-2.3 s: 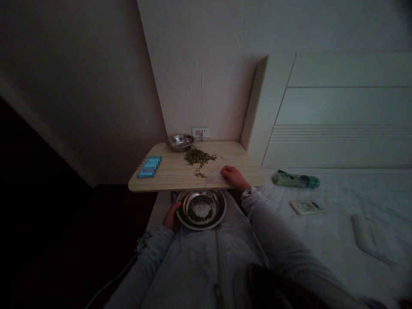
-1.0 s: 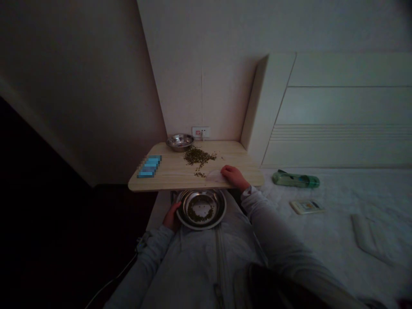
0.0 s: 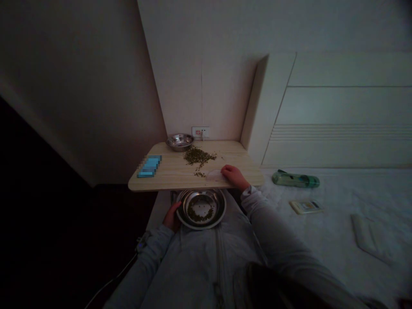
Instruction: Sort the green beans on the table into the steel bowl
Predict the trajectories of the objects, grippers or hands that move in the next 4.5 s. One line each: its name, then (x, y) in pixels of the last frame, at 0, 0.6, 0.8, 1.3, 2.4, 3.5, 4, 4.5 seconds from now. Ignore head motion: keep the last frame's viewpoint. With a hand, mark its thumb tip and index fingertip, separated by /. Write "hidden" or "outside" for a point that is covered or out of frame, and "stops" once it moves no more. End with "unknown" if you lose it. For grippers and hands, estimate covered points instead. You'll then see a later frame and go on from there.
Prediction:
clear plastic scraper: (216, 175) (215, 177) (214, 179) (214, 176) (219, 167) (216, 173) stops

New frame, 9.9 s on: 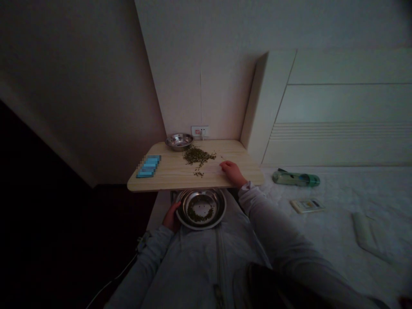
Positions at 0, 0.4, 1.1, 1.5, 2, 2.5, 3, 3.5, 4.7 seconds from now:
clear plastic scraper: (214, 168) (212, 169) (210, 171) (210, 172) (209, 172) (209, 172) (208, 175) (206, 180) (214, 171)
right hand: (222, 166)/(220, 169) (220, 167)/(219, 169) (218, 170)/(217, 171) (217, 171)/(215, 172) (217, 171)/(216, 173) (217, 171)/(216, 173) (216, 172)/(214, 174) (214, 176)/(213, 178) (223, 168)/(223, 171)

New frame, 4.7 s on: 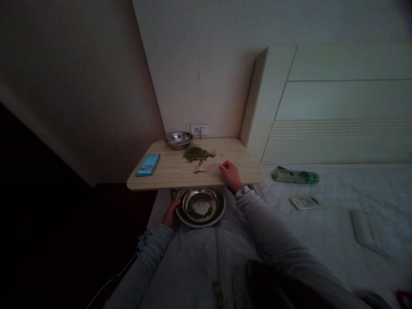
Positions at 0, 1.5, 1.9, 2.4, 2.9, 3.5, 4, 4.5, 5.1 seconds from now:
clear plastic scraper: (214, 169) (213, 170) (213, 170) (213, 170) (213, 170) (211, 172) (208, 174) (207, 177) (206, 180)
right hand: (222, 166)/(223, 169) (221, 168)/(222, 171) (222, 167)/(222, 171) (222, 168)/(222, 171) (222, 167)/(223, 171) (220, 168)/(221, 172) (218, 171)/(218, 173) (216, 173)/(216, 176) (216, 175)/(216, 177)

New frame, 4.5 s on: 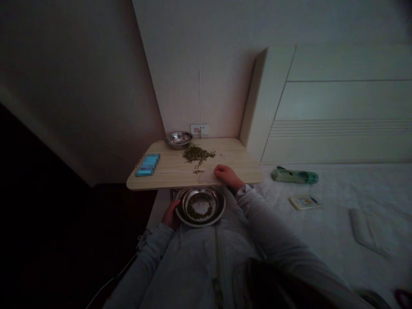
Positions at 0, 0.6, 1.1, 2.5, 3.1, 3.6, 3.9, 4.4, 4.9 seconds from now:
clear plastic scraper: (207, 177) (206, 179) (216, 166) (214, 169) (216, 167) (215, 167) (215, 168) (214, 169) (213, 170)
right hand: (216, 173)/(216, 176) (216, 175)/(215, 177) (224, 166)/(223, 169) (222, 167)/(223, 170) (223, 166)/(224, 169) (223, 166)/(223, 170) stops

